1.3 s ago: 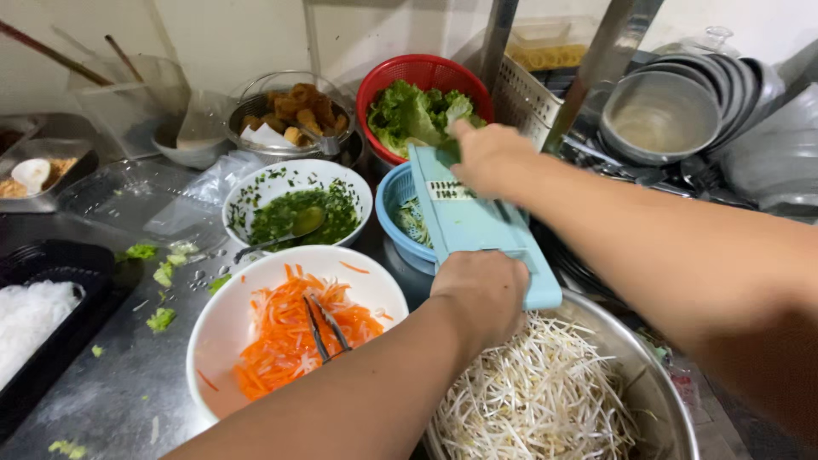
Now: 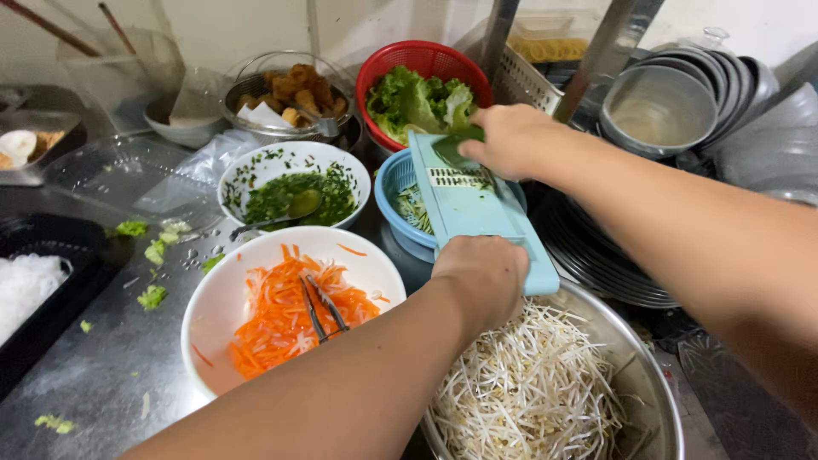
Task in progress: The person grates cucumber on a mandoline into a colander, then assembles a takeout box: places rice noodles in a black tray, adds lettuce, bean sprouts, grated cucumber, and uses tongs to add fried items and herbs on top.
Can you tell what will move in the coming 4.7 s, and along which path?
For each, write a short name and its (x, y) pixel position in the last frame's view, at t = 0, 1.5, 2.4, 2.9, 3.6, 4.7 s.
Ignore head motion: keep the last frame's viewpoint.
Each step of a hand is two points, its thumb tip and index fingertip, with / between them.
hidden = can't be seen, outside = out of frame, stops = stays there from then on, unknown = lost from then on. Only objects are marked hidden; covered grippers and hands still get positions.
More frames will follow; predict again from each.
cucumber: (458, 144) (500, 184) (487, 187) (464, 151) (464, 162) (492, 204)
left hand: (508, 294)/(506, 282) (517, 281)/(515, 266) (511, 291)/(508, 278) (514, 309)/(511, 290) stops
right hand: (453, 157)/(470, 127) (527, 192)/(525, 167) (486, 187)/(504, 161) (461, 162)/(481, 137) (459, 174)/(475, 144) (488, 205)/(494, 179)

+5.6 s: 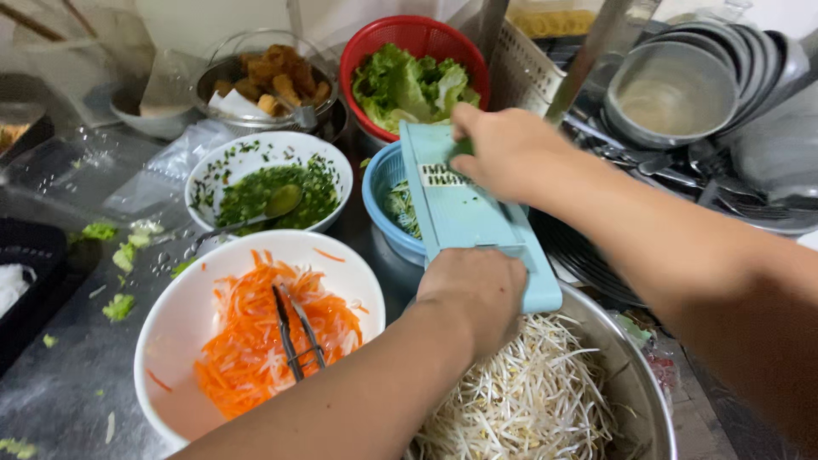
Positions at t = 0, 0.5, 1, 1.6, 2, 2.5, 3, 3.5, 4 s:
cucumber: (461, 151) (449, 141) (463, 157) (458, 178) (459, 186) (464, 179) (504, 169) (495, 203) (453, 131)
right hand: (458, 168)/(468, 140) (442, 157)/(453, 124) (463, 175)/(469, 148) (458, 199)/(461, 168) (463, 205)/(464, 175) (466, 197)/(475, 176) (521, 145)/(512, 175) (491, 203)/(507, 215) (436, 159)/(482, 133)

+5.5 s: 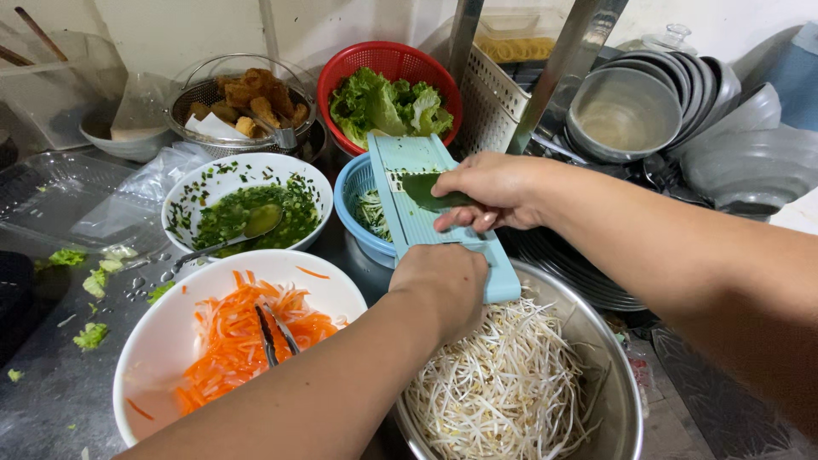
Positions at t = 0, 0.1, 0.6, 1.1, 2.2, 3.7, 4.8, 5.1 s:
light blue mandoline slicer: (435, 215) (438, 215) (437, 211) (438, 211) (444, 215) (450, 222) stops
cucumber: (437, 192) (433, 188) (449, 177) (428, 135) (424, 166) (412, 132) (478, 157) (513, 187)
left hand: (474, 304)/(466, 285) (473, 303)/(468, 284) (475, 294)/(475, 279) (475, 291)/(480, 285) (480, 302)/(488, 292) (484, 310)/(492, 302) (486, 320)/(491, 310) (484, 320)/(491, 302)
right hand: (439, 189)/(447, 199) (442, 188)/(446, 181) (464, 176)/(485, 153) (421, 166)/(438, 138) (421, 171)/(434, 151) (400, 154)/(418, 130) (490, 139)/(499, 165) (525, 165)/(519, 185)

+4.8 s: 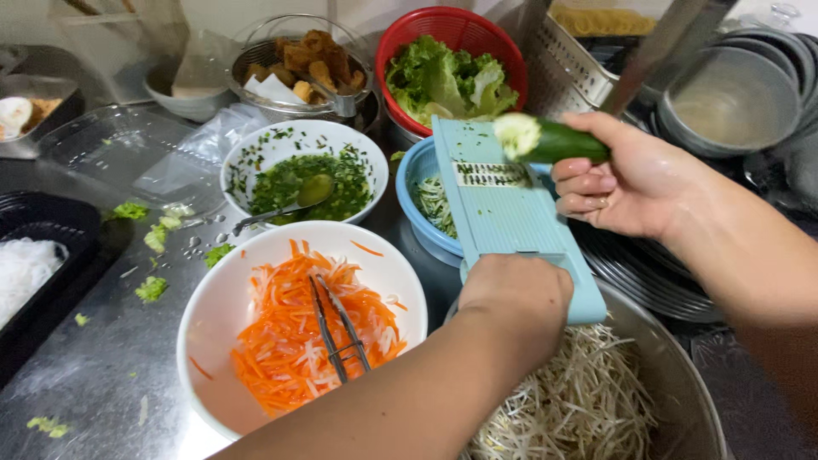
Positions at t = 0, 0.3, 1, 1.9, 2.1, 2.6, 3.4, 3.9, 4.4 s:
light blue mandoline slicer: (509, 215) (506, 214) (508, 203) (421, 77) (410, 74) (549, 105) (422, 85) (424, 94) (412, 94)
cucumber: (550, 141) (585, 178) (601, 148) (502, 187) (507, 171) (615, 214) (571, 200) (539, 205) (513, 210)
left hand: (539, 319)/(544, 308) (537, 319)/(545, 300) (549, 320)/(536, 287) (438, 70)/(422, 100) (433, 67)/(414, 96) (582, 198)/(549, 162) (396, 166)/(421, 103) (385, 138)/(402, 97) (199, 211)/(159, 206)
right hand: (566, 121)/(573, 151) (602, 153)/(591, 175) (627, 129)/(590, 146) (488, 189)/(520, 190) (498, 182)/(521, 179) (610, 212)/(603, 233) (559, 203)/(587, 187) (517, 208)/(532, 177) (504, 220)/(497, 191)

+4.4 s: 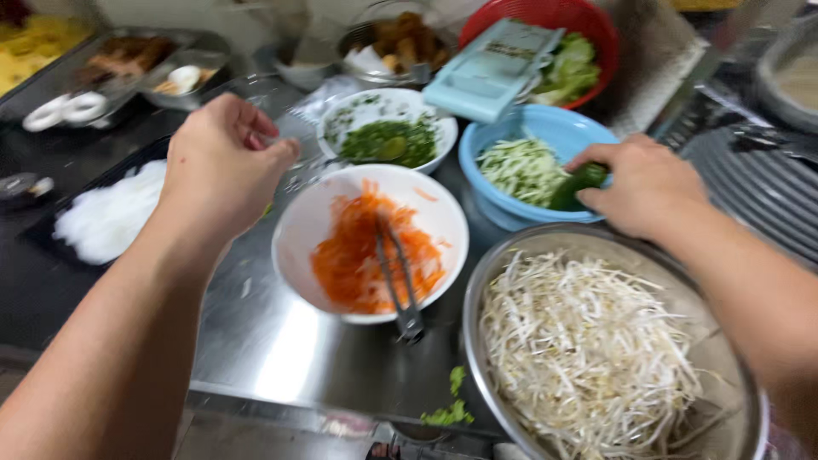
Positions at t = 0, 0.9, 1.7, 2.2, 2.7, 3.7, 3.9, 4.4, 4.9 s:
light blue mandoline slicer: (493, 69) (493, 69) (500, 54) (513, 99) (533, 126) (583, 191) (586, 191) stops
cucumber: (579, 187) (581, 183) (581, 183) (604, 169) (745, 138) (573, 154) (586, 152) (575, 153) (564, 134)
black tray of rice noodles: (112, 211) (176, 211) (176, 159) stops
left hand: (293, 149)/(266, 143) (155, 201)/(153, 189) (461, 98)/(465, 71) (468, 124)/(480, 114) unknown
right hand: (574, 203)/(572, 174) (633, 204)/(657, 188) (588, 151)/(611, 148) (578, 152)/(620, 137) (764, 173)/(726, 172) (589, 158)/(648, 152) (592, 173)/(654, 162) (584, 151)/(637, 155) (571, 145)/(640, 159)

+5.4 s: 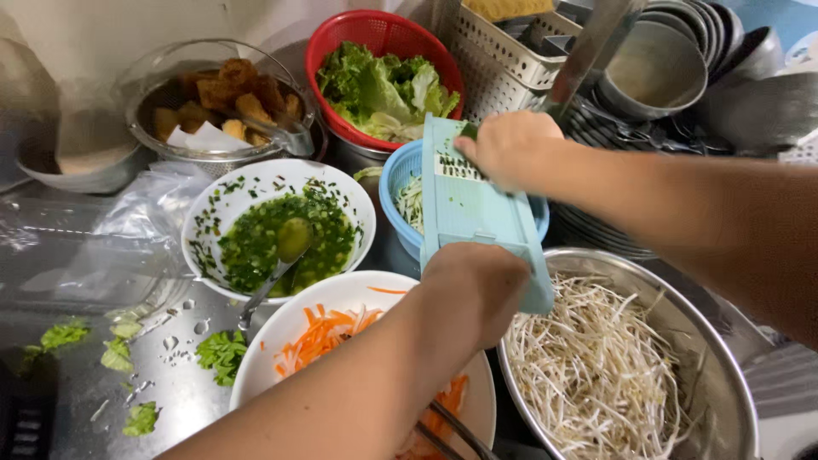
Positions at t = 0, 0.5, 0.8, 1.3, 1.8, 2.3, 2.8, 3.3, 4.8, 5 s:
cucumber: (469, 134) (468, 129) (464, 144) (458, 134) (458, 157) (478, 195) (482, 173) (462, 141) (504, 175) (503, 185)
left hand: (489, 311)/(500, 298) (497, 297)/(504, 295) (507, 290)/(516, 289) (503, 304)/(512, 295) (502, 299)/(513, 292) (501, 306)/(509, 302) (516, 304)/(518, 302) (513, 302)/(521, 300) (496, 307)/(515, 292) (498, 308)/(514, 292)
right hand: (463, 150)/(509, 153) (449, 143)/(506, 162) (459, 157)/(512, 167) (453, 136)/(508, 162) (467, 147)/(511, 167) (486, 166)/(530, 189) (507, 164)/(535, 170) (472, 142)/(503, 151) (514, 193)/(531, 167) (510, 211)/(517, 173)

